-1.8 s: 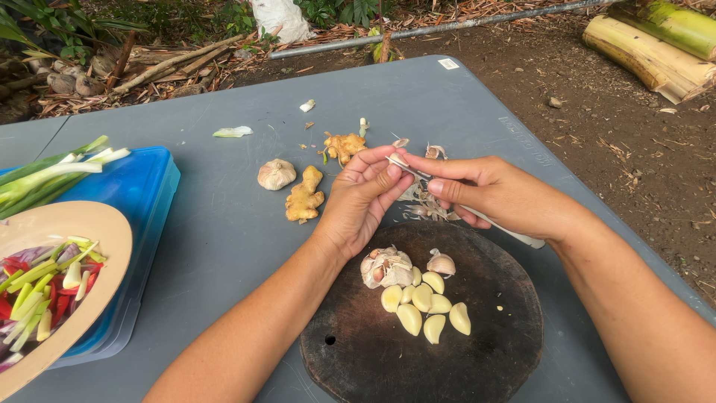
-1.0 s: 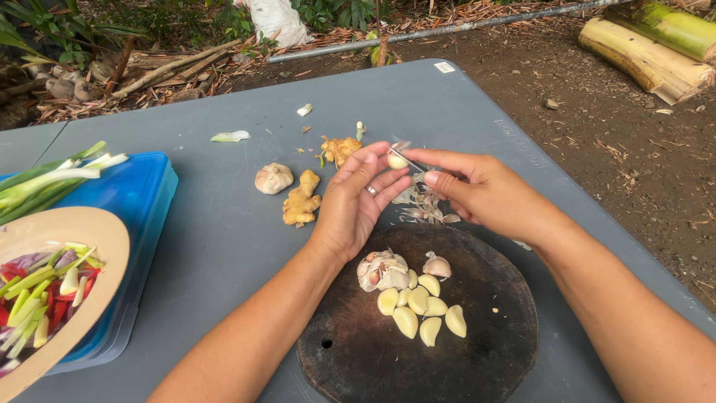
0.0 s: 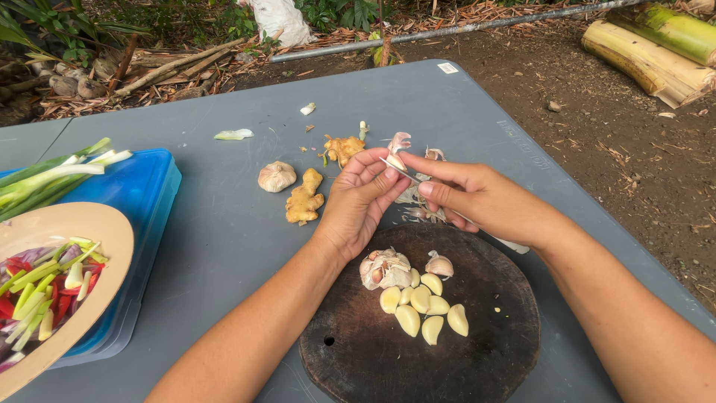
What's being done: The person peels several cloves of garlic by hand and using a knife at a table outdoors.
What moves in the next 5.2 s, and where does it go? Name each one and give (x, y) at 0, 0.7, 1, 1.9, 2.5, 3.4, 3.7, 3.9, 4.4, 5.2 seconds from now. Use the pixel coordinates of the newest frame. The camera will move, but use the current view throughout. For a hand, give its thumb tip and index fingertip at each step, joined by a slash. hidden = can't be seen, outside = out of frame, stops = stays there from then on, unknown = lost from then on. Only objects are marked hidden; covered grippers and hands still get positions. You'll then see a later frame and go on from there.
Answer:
white-handled paring knife: (453, 209) (429, 175) (466, 200) (432, 175) (464, 195) (420, 176) (476, 194) (481, 193) (453, 172) (461, 203)
right hand: (425, 191)/(403, 157) (430, 179)/(410, 156) (440, 177)/(423, 129) (433, 183)/(410, 155) (443, 169)/(413, 154) (422, 186)/(401, 152) (442, 163)/(421, 136) (450, 161)/(431, 140) (444, 169)/(430, 139) (429, 178)/(403, 151)

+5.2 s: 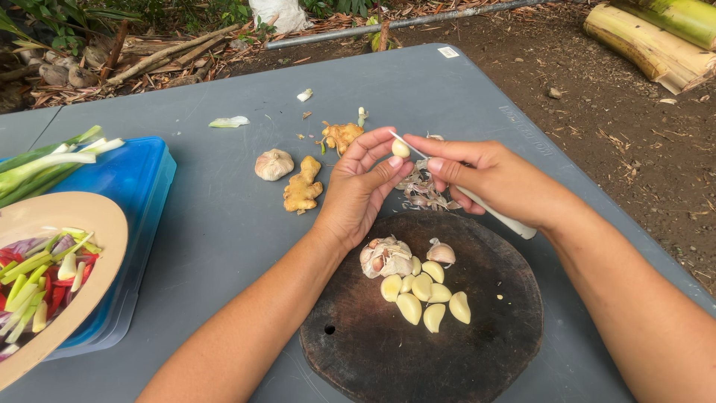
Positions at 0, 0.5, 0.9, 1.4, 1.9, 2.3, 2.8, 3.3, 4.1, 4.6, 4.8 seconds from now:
white-handled paring knife: (464, 191) (468, 193) (467, 193) (486, 189) (480, 170) (475, 170) (467, 169) (455, 161) (471, 181) (433, 153) (424, 141)
small garlic clove: (401, 148) (404, 153) (407, 152) (423, 218) (422, 238) (421, 255) stops
pinkish garlic clove: (441, 253) (441, 253) (441, 253) (441, 253) (433, 228) (427, 208) (419, 182) (420, 163) (424, 145) (415, 130) (414, 128)
left hand: (396, 161)/(393, 135) (403, 165)/(394, 138) (400, 163)/(399, 142) (416, 211)/(424, 207) (454, 261)/(452, 252) (443, 235)/(432, 223) (411, 158)/(414, 177) (418, 162)/(421, 168) (415, 147)/(424, 143) (404, 139)/(409, 136) (406, 136)/(409, 135)
right hand: (432, 167)/(405, 138) (434, 167)/(405, 142) (435, 166)/(407, 143) (453, 158)/(428, 137) (443, 190)/(454, 195) (442, 185)/(444, 195) (431, 190)/(417, 171) (430, 161)/(428, 165) (451, 140)/(420, 122) (442, 158)/(416, 122) (434, 152)/(416, 117)

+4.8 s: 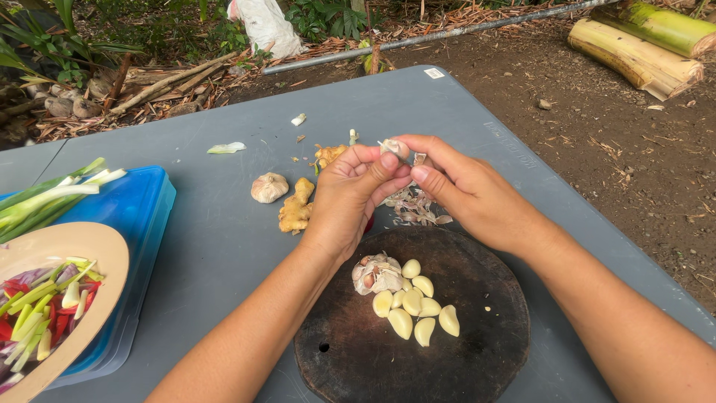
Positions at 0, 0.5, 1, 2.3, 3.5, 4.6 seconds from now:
white-handled paring knife: (404, 161) (398, 154) (402, 157) (404, 144) (466, 172) (406, 170)
pinkish garlic clove: (394, 149) (392, 150) (393, 159) (413, 191) (385, 179) (361, 179)
small garlic clove: hidden hidden hidden hidden (420, 169) (387, 166)
left hand: (388, 156)/(392, 155) (388, 153)/(393, 156) (387, 158)/(395, 160) (411, 194)/(420, 198) (404, 175)/(403, 165) (385, 169)/(385, 156)
right hand: (413, 172)/(396, 139) (412, 170)/(403, 138) (417, 173)/(397, 150) (429, 183)/(417, 174) (431, 163)/(425, 162) (408, 180)/(392, 150)

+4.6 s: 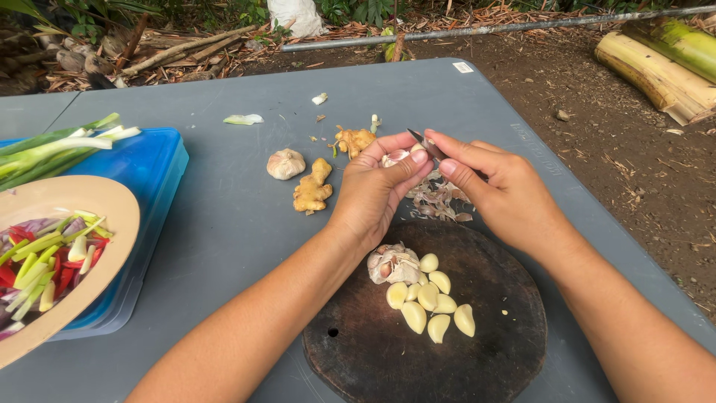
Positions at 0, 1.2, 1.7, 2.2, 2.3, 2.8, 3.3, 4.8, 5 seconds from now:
white-handled paring knife: (442, 156) (480, 186) (492, 168) (480, 154) (484, 159) (479, 198) (464, 153) (451, 158) (463, 152)
pinkish garlic clove: (393, 160) (398, 168) (423, 190) (418, 194) (421, 197) (392, 180) (435, 184) (434, 175) (435, 177)
small garlic clove: (418, 151) (405, 146) (433, 161) (440, 165) (445, 156) (450, 238) (442, 244) stops
left hand: (417, 154)/(417, 140) (390, 133)/(403, 140) (421, 145)/(432, 158) (428, 154)/(434, 167) (436, 162)/(441, 166) (397, 146)/(403, 158) (435, 193)/(439, 133) (430, 176)/(423, 172) (430, 178)/(431, 172)
right hand: (443, 167)/(429, 134) (470, 145)/(440, 149) (450, 169)/(450, 126) (445, 168)/(443, 126) (454, 162)/(448, 133) (447, 226)/(431, 196) (449, 184)/(437, 164) (447, 160)/(446, 158) (446, 161)/(440, 166)

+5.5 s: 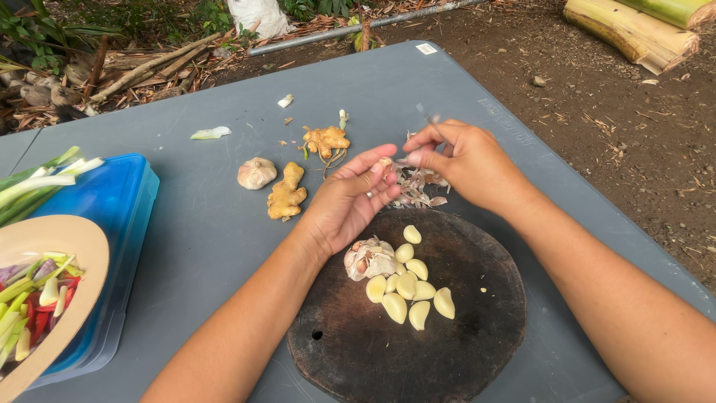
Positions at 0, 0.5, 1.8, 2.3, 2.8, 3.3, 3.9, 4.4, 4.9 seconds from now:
white-handled paring knife: (428, 121) (449, 149) (428, 151) (440, 146) (438, 151) (427, 150) (445, 148) (430, 153) (447, 146)
pinkish garlic clove: (384, 167) (399, 164) (389, 156) (395, 165) (397, 168) (397, 168) (394, 164) (398, 162) (387, 162)
left hand: (379, 168)/(393, 149) (394, 174)/(395, 153) (387, 166)/(386, 151) (386, 167)/(390, 152) (389, 169)/(391, 160) (388, 170)/(390, 162) (384, 166)/(390, 154) (391, 169)/(397, 157) (381, 171)/(386, 153)
right hand: (415, 160)/(413, 149) (409, 159)/(405, 156) (404, 174)/(408, 172) (404, 164)/(399, 149) (411, 163)/(411, 153) (407, 163)/(413, 160) (411, 162)/(407, 155) (410, 162)/(419, 157) (411, 161)/(407, 154)

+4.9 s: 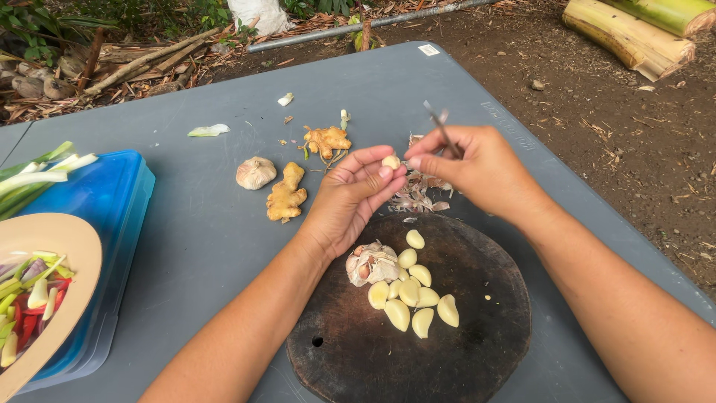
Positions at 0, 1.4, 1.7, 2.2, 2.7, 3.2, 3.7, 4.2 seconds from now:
white-handled paring knife: (452, 147) (444, 158) (448, 155) (454, 159) (457, 137) (453, 157) (443, 164) (436, 168)
pinkish garlic clove: (392, 162) (396, 162) (405, 171) (399, 168) (391, 165) (424, 252) stops
left hand: (385, 171)/(390, 153) (392, 169)/(392, 155) (407, 180)/(405, 159) (386, 164)/(403, 158) (381, 158)/(400, 156) (399, 206)/(410, 203) (370, 201)/(381, 187) (320, 150)/(329, 139)
right hand: (415, 162)/(412, 155) (408, 173)/(407, 173) (419, 173)/(423, 174) (429, 168)/(427, 172) (437, 158)/(436, 157) (440, 173)/(430, 163) (435, 188)/(431, 182) (417, 188)/(420, 183)

